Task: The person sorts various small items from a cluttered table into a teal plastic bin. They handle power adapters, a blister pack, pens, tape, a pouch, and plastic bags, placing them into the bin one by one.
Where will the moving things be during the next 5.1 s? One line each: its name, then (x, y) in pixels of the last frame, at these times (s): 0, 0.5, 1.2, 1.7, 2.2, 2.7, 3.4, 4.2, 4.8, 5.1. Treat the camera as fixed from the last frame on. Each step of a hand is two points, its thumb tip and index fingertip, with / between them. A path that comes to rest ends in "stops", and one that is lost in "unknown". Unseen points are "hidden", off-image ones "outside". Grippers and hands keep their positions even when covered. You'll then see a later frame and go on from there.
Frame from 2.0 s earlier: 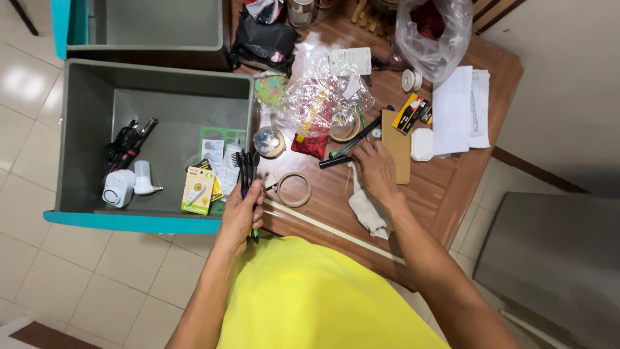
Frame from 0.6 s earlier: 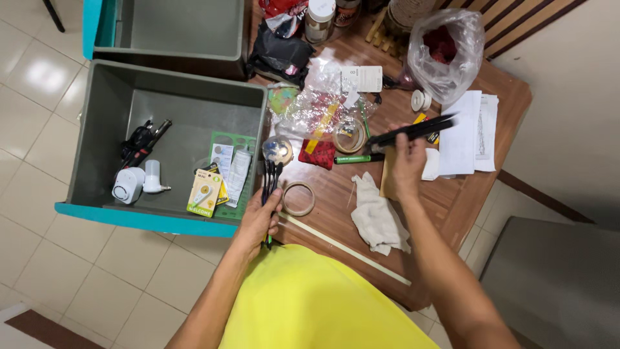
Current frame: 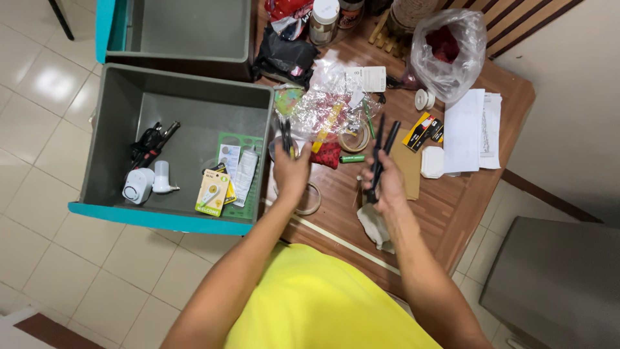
bunch of black toothbrushes: (287, 141) (313, 132) (313, 150) (291, 143) (297, 144) (346, 158) (344, 141) (349, 148) (363, 140) (374, 153)
black cylindrical tube: (384, 157) (396, 167) (374, 154) (401, 162) (387, 171) (402, 162) (430, 165) (388, 170) (378, 181) (378, 191)
black pointed stick tool: (378, 150) (401, 157) (391, 145) (423, 156) (417, 156) (427, 152) (456, 154) (409, 159) (390, 177) (380, 177)
clear plastic bag: (325, 111) (345, 117) (350, 145) (330, 131) (341, 147) (366, 154) (378, 161) (365, 155) (381, 146) (385, 141)
left hand: (306, 149)/(288, 141) (332, 141)/(330, 139) (340, 175)/(328, 162) (318, 153)/(311, 153) (313, 144)/(316, 147) (353, 165)/(348, 153) (358, 162)/(351, 149) (363, 165)/(361, 154) (370, 154)/(365, 148) (369, 170)/(376, 149)
right hand: (383, 151)/(375, 144) (393, 160)/(385, 157) (350, 157)/(360, 150) (378, 161)/(383, 154) (373, 166)/(372, 168) (376, 163)/(389, 158) (407, 165)/(413, 156) (369, 171)/(370, 174) (384, 196)/(392, 189) (375, 202)/(385, 184)

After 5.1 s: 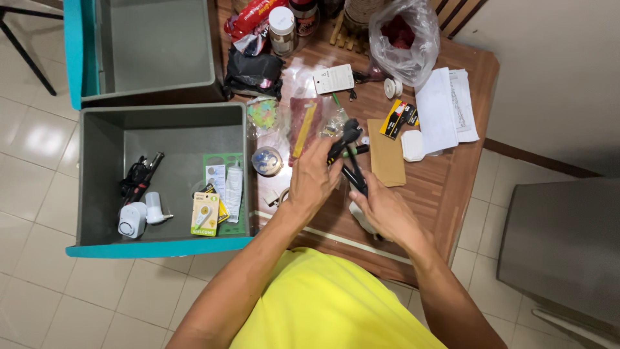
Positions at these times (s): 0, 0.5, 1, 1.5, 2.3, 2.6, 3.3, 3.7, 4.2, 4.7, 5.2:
bunch of black toothbrushes: (340, 144) (332, 160) (349, 164) (369, 181) (335, 158) (274, 151) (279, 150) (265, 164) (251, 177) (173, 212) (96, 179)
black cylindrical tube: (356, 181) (370, 180) (361, 180) hidden hidden (325, 171) (328, 175) (331, 164) (368, 142) (235, 172) (188, 181)
black pointed stick tool: (355, 167) (360, 175) (336, 163) (315, 153) (271, 143) (271, 143) (276, 133) (271, 140) (271, 137) (206, 156) (148, 167)
clear plastic bag: (323, 126) (324, 130) (341, 129) (344, 154) (376, 160) (378, 141) stops
left hand: (339, 161)/(340, 140) (332, 174)/(331, 156) (348, 183)/(345, 169) (358, 198)/(357, 183) (346, 175)/(342, 157) (284, 158)/(276, 158) (294, 163)/(280, 157) (289, 175)/(278, 167) (288, 176)/(283, 164) (213, 208)/(217, 199) (131, 188)/(134, 182)
right hand: (353, 192)/(361, 173) (387, 171)/(361, 177) (379, 177)/(367, 163) (361, 183)/(362, 167) (420, 166)/(392, 158) (418, 169)/(412, 164) (324, 191)/(315, 180) (327, 170)/(323, 160) (365, 145)/(376, 123) (215, 169)/(219, 149) (168, 167)/(172, 165)

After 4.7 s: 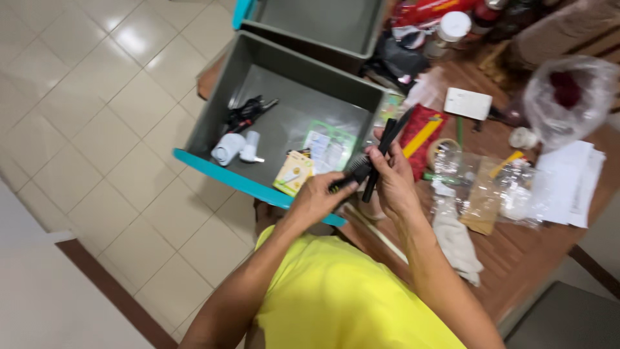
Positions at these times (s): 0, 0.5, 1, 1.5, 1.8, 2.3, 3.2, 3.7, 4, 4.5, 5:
bunch of black toothbrushes: (349, 177) (247, 114) (209, 79) (203, 89) (214, 91) (318, 148) (434, 137) (413, 129) stops
black cylindrical tube: (379, 160) (304, 142) (269, 122) (230, 123) stops
black pointed stick tool: (391, 138) (292, 115) (243, 114) (269, 134) (272, 118) hidden hidden hidden hidden hidden hidden
small round clear container: (374, 152) (374, 152) (374, 152) (374, 152) (374, 152) (374, 152) (373, 126) (372, 107) (356, 106) (365, 104) (365, 104)
small cream plug adapter: (354, 188) (354, 188) (354, 188) (354, 188) (354, 188) (354, 188) (354, 188) (354, 188) (354, 188) (381, 166) (275, 157)
left hand: (347, 184)/(347, 176) (245, 123)/(246, 119) (211, 89)/(210, 92) (207, 96)/(204, 97) (222, 100)/(217, 104) (332, 135)/(336, 144) (394, 158)/(403, 136) (379, 126)/(384, 88) (366, 116)/(358, 80) (382, 145)/(378, 131) (288, 151)/(286, 137)
right hand: (374, 150)/(378, 132) (298, 121)/(300, 122) (260, 109)/(263, 111) (266, 133)/(284, 125) (272, 130)/(288, 121) (374, 164)/(370, 158) (423, 154)/(428, 147) (412, 176)/(422, 169) (404, 181)/(411, 179) (383, 161)/(390, 149) (393, 190)/(410, 177)

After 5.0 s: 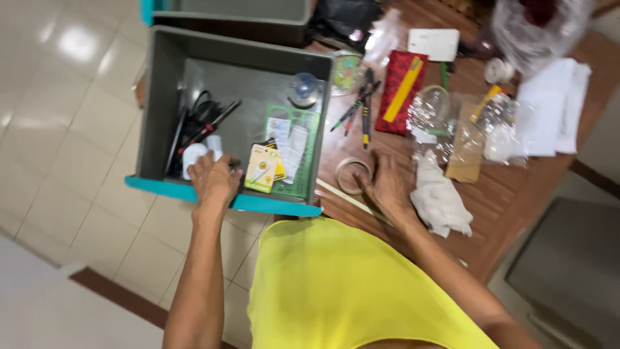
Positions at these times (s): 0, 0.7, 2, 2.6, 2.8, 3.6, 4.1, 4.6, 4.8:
clear plastic bag: (465, 129) (461, 123) (377, 164) stops
beige masking tape roll: (354, 175) (366, 168) (385, 135) (382, 139) (385, 143) (371, 153) (293, 139) (249, 132) (231, 126)
small white plastic case: (498, 142) (498, 142) (498, 142) (501, 121) (477, 110) (413, 179) (312, 175) (266, 158) (251, 153)
left hand: (238, 164)/(232, 149) (373, 159)/(376, 142) (416, 127)/(405, 124) (410, 130)/(402, 129) (416, 134)/(408, 139) (382, 138)/(373, 118) (239, 124)/(238, 118) (198, 172)/(206, 162) (201, 163)/(201, 154)
right hand: (360, 170)/(375, 152) (457, 136)/(449, 143) (420, 166)/(425, 145) (545, 125)/(525, 114) (514, 114)/(495, 104) (427, 146)/(399, 145) (293, 138)/(291, 136) (245, 126)/(259, 107) (225, 124)/(232, 104)

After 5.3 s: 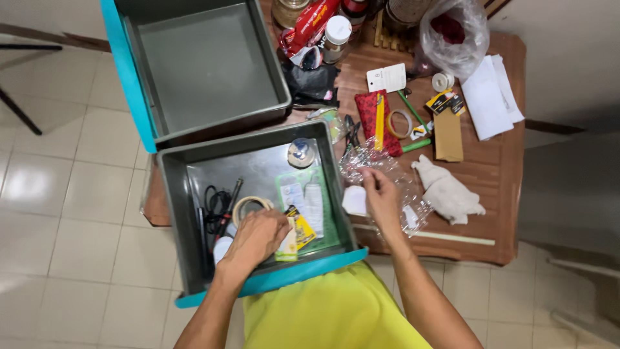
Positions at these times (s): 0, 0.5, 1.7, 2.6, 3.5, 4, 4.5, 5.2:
small white plastic case: (356, 201) (431, 196) stops
small bag of green and colorful pieces: (329, 124) (329, 124) (254, 203) (259, 210) hidden hidden hidden hidden
black pouch: (312, 83) (312, 83) (327, 87) (220, 177) (214, 181) (217, 179) stops
left hand: (288, 228)/(282, 230) (369, 206)/(365, 206) (247, 198)/(246, 181) (238, 216)/(232, 197) (223, 217)/(206, 204) (201, 196)/(198, 173) (227, 189)/(215, 165) (346, 193)/(340, 177)
right hand: (365, 172)/(360, 171) (369, 135)/(375, 130) (341, 90)/(354, 81) (226, 164)/(229, 168) (208, 187)/(201, 168) (219, 181)/(221, 171) (334, 154)/(333, 150) (349, 142)/(369, 131)

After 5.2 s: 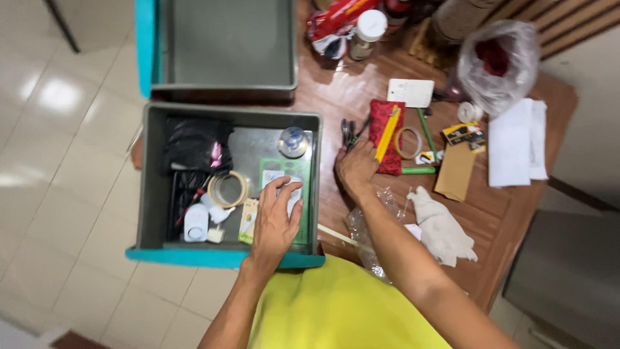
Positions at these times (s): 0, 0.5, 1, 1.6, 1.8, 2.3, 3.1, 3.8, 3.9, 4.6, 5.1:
bunch of black toothbrushes: (351, 141) (360, 142) (294, 181) (275, 187) (253, 185) (238, 163) (185, 120) (180, 113) (192, 116) (200, 115) (200, 115)
black pouch: (198, 144) (198, 144) (198, 144) (198, 144) (198, 144) (198, 144) (183, 144) (166, 139) (166, 137) (155, 131) (155, 131)
left hand: (299, 203)/(299, 185) (289, 205)/(289, 197) (296, 178)/(310, 173) (272, 180)/(270, 178) (253, 172)/(266, 184) (245, 167)/(260, 154) (188, 177)/(178, 144) (175, 160)/(163, 117) (179, 162)/(168, 113) (166, 147)/(179, 112) (211, 169)/(202, 119)
right hand: (339, 150)/(362, 145) (360, 150)/(359, 151) (318, 208)/(310, 193) (314, 188)/(290, 192) (285, 179)/(272, 170) (249, 190)/(252, 169) (211, 127)/(207, 117) (244, 133)/(255, 125) (243, 130)/(251, 125) (250, 133)/(253, 129) (310, 125)/(313, 120)

